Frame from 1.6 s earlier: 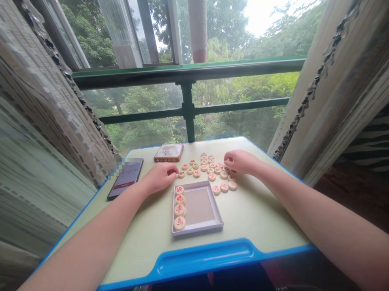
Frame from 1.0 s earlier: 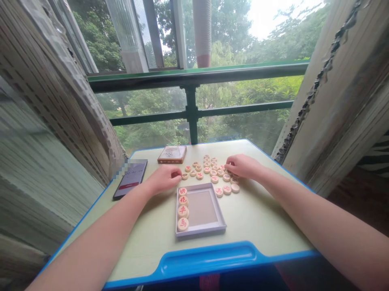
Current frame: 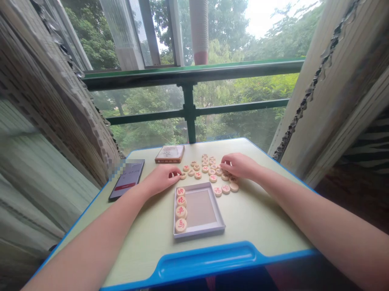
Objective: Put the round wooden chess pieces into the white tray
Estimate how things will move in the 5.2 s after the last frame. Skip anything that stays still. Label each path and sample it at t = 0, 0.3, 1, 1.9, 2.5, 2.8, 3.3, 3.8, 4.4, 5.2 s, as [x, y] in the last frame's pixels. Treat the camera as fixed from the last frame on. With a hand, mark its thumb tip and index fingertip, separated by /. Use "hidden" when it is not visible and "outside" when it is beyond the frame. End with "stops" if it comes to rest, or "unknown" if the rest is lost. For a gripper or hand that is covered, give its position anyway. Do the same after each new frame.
round wooden chess piece: [234, 188] [234, 188] [234, 188] [234, 188] [234, 187] [232, 185] [214, 184] [200, 200] [202, 204] [194, 196]
left hand: [180, 176]/[181, 176] [182, 176]/[182, 176] [181, 175]/[181, 174] [184, 176]/[184, 175] [180, 175]/[182, 173] [179, 174]/[181, 173] [177, 174]/[181, 172] [175, 182]/[175, 186] [176, 186]/[179, 189] [186, 190]/[181, 191]
right hand: [223, 164]/[224, 167] [222, 164]/[221, 165] [226, 158]/[221, 159] [229, 160]/[224, 161] [236, 183]/[226, 173] [236, 187]/[231, 185] [214, 180]/[215, 188] [203, 194]/[201, 199] [205, 205]/[205, 205] [200, 200]/[193, 201]

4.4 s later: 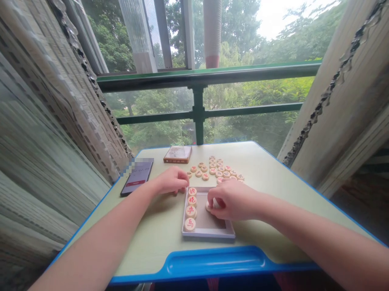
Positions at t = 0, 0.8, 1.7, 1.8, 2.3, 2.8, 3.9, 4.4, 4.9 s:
round wooden chess piece: [209, 206] [202, 198] [200, 198] [200, 199] [200, 199] stops
left hand: [184, 186]/[187, 189] [194, 191]/[189, 192] [194, 191]/[190, 192] [194, 191]/[190, 192] [194, 190]/[189, 192] [194, 190]/[188, 191] [192, 188]/[190, 190] stops
right hand: [213, 207]/[213, 208] [209, 202]/[201, 202] [209, 203]/[199, 204] [210, 202]/[199, 204] [203, 204]/[201, 202] [203, 198]/[200, 199] [223, 174]/[220, 177] [219, 180]/[219, 180] [219, 181]/[217, 178]

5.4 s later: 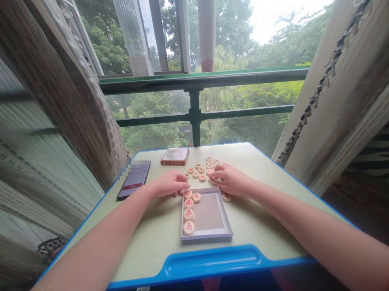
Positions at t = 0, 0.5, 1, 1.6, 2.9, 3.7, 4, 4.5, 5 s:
round wooden chess piece: [202, 178] [202, 178] [205, 181] [206, 186] [200, 187] [196, 192] stops
left hand: [190, 186]/[185, 190] [189, 187]/[185, 191] [189, 187]/[185, 190] [190, 187]/[186, 191] [190, 188]/[187, 191] [188, 189]/[186, 192] [188, 190]/[186, 191] [189, 196]/[189, 193] [187, 189]/[190, 189]
right hand: [213, 180]/[209, 179] [220, 181]/[207, 177] [209, 180]/[202, 183] [205, 190]/[202, 190] [203, 189]/[197, 188] [201, 195]/[197, 196] stops

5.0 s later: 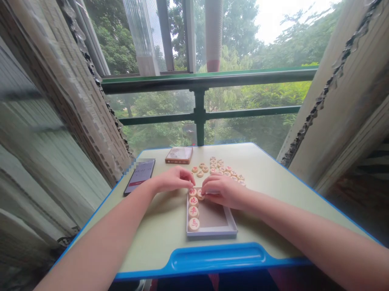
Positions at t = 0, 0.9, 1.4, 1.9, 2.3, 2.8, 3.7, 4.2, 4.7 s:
round wooden chess piece: hidden hidden [213, 172] [213, 176] [213, 177] [209, 211] [204, 207] stops
right hand: [207, 196]/[203, 197] [209, 192]/[204, 193] [219, 173]/[214, 173] [212, 176]/[214, 175] [212, 178]/[214, 177] [212, 214]/[209, 206] [209, 208]/[209, 207] [210, 207]/[208, 206] [208, 205]/[205, 202]

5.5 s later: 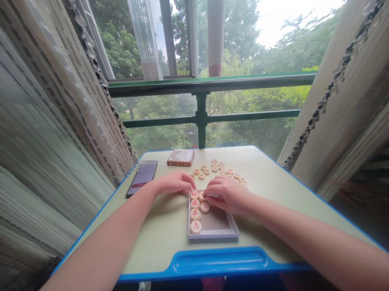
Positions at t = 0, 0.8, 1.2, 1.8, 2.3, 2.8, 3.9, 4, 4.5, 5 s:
round wooden chess piece: hidden hidden hidden [221, 184] [220, 184] [218, 180] [214, 186] stops
right hand: [208, 197]/[204, 197] [208, 195]/[206, 196] [208, 196]/[206, 196] [223, 181]/[223, 182] [221, 183]/[222, 184] [217, 179]/[216, 179] [214, 185]/[213, 188] stops

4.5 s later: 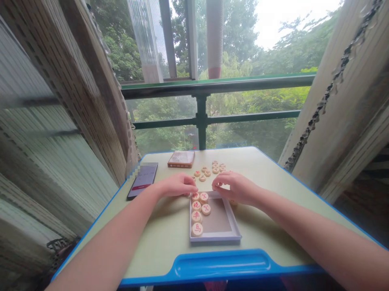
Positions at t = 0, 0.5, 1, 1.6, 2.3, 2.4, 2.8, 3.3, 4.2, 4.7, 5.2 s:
round wooden chess piece: [216, 188] [214, 188] [213, 189] [216, 199] [214, 203] [215, 204] [216, 206] [207, 207] stops
left hand: [197, 190]/[195, 193] [196, 190]/[194, 192] [197, 189]/[195, 191] [197, 190]/[195, 193] [197, 191]/[195, 193] [197, 190]/[195, 192] [198, 190]/[195, 192] [197, 190]/[195, 192] [197, 191]/[195, 193] [199, 180]/[196, 185] [199, 171]/[203, 175]
right hand: [216, 187]/[214, 190] [214, 186]/[212, 189] [215, 189]/[212, 189] [215, 199]/[211, 199] [219, 200]/[212, 200] [220, 204]/[212, 201] [222, 210]/[217, 205] [209, 209]/[210, 203] [211, 210]/[210, 205] [221, 181]/[221, 184] [229, 186]/[226, 189]

